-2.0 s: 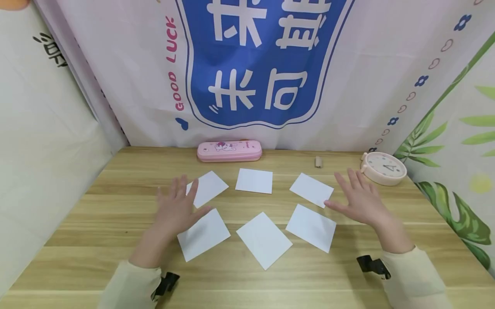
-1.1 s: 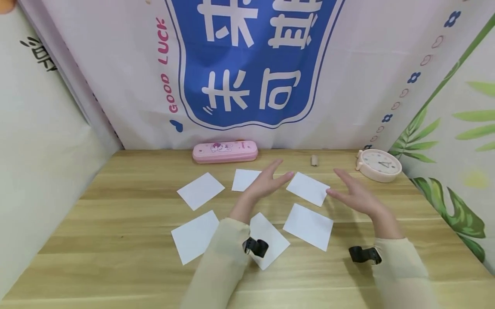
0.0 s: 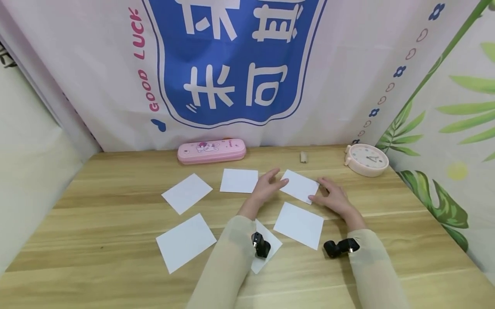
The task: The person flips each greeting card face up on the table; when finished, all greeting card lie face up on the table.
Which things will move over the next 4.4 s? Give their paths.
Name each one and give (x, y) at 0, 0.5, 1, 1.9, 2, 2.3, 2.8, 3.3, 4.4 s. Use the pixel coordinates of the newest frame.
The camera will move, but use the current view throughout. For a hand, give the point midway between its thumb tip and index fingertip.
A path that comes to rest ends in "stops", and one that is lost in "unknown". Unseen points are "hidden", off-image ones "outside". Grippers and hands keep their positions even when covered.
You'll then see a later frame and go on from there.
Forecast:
left hand: (277, 174) (275, 177) (278, 182) (277, 187) (276, 188) (275, 186) stops

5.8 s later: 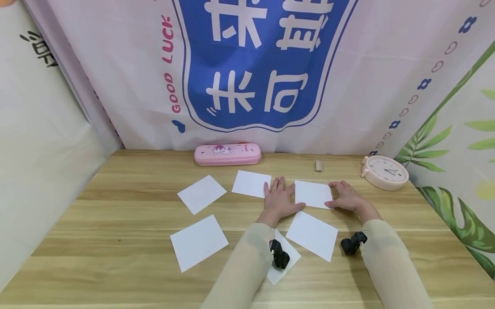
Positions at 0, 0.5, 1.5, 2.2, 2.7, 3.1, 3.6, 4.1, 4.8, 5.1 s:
greeting card with plum blossom print: (313, 194) (313, 194) (313, 190) (317, 186) (320, 180) (321, 185) (321, 187) stops
right hand: (320, 193) (322, 191) (323, 186) (327, 183) (334, 181) (328, 184) (330, 186) (330, 185) (325, 193) (325, 193)

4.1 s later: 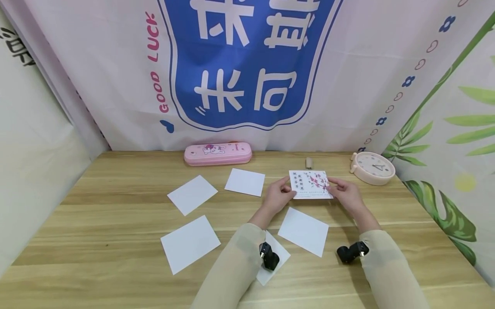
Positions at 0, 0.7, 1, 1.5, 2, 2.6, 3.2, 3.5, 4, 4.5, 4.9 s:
left hand: (285, 184) (291, 187) (289, 190) (289, 192) (289, 191) (288, 188) (288, 180) (271, 173) (224, 171) (219, 179) (219, 184)
right hand: (320, 182) (315, 190) (316, 190) (315, 192) (316, 191) (321, 185) (322, 175) (312, 166) (274, 166) (258, 174) (256, 180)

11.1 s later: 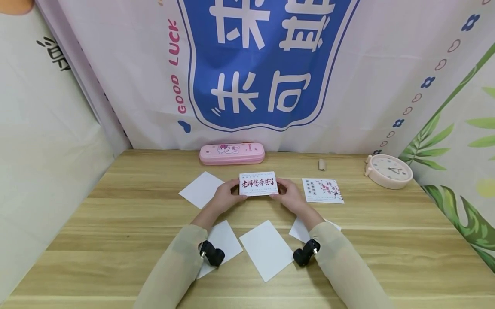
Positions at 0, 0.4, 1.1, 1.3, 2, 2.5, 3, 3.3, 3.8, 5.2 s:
left hand: (237, 187) (242, 188) (243, 190) (243, 191) (240, 181) (206, 172) (179, 179) (177, 187) (183, 196) (181, 198)
right hand: (266, 186) (270, 189) (272, 190) (273, 191) (274, 182) (251, 169) (220, 171) (213, 178) (214, 187) (212, 193)

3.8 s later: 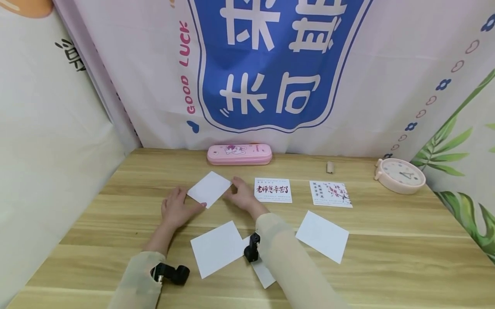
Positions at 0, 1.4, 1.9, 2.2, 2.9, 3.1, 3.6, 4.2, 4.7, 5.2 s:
left hand: (191, 196) (188, 197) (185, 196) (186, 197) (187, 198) (186, 197) (184, 196) (184, 192) (185, 190) (183, 187)

